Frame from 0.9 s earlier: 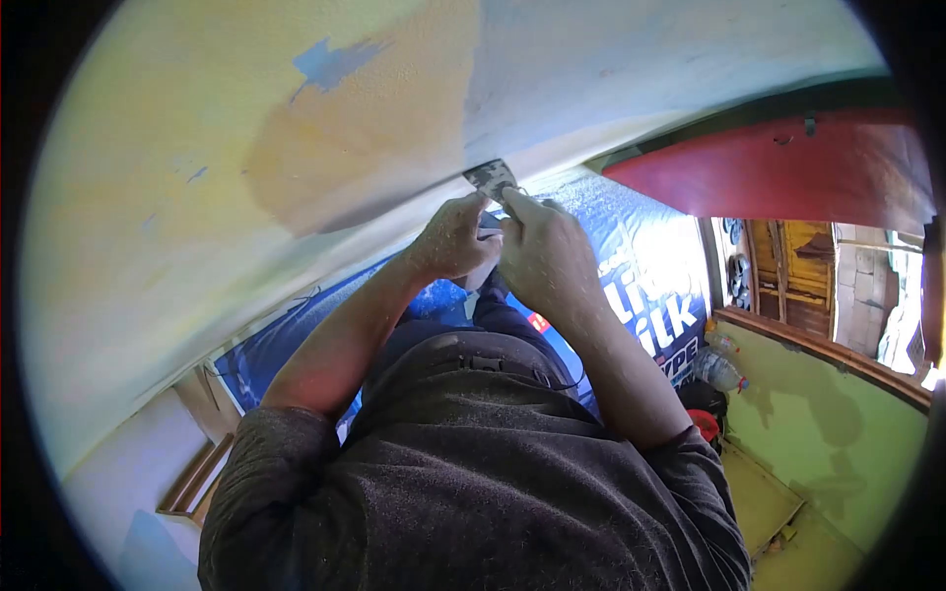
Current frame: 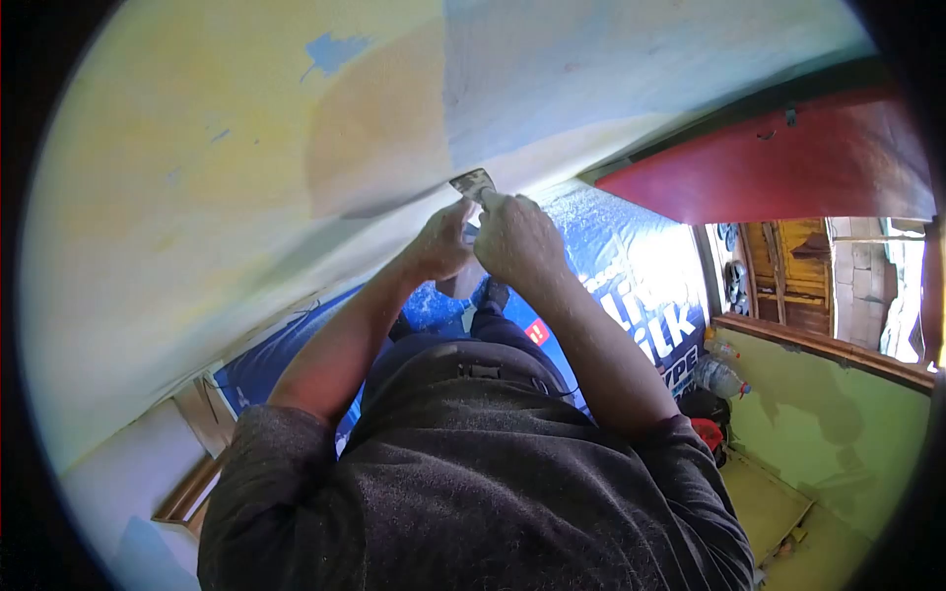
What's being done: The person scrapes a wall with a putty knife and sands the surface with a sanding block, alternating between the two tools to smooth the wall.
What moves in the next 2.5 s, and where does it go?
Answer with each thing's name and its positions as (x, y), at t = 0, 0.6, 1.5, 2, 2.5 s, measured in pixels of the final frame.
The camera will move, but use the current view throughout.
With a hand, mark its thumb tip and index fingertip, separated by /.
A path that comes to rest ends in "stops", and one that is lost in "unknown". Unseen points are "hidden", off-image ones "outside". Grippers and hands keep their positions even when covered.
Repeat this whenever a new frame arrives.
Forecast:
putty knife with plaster-stained blade: (476, 188) (480, 174) (541, 151) (542, 155) (563, 146)
flat grey sanding tool: (464, 266) (471, 261) (523, 238) (521, 235) (537, 227)
left hand: (486, 240)/(480, 204) (497, 241)/(491, 203) (550, 221)/(546, 184) (544, 216)/(545, 184) (557, 212)/(553, 181)
right hand: (489, 221)/(488, 206) (497, 209)/(502, 194) (560, 181)/(555, 174) (556, 185)/(553, 174) (581, 183)/(576, 167)

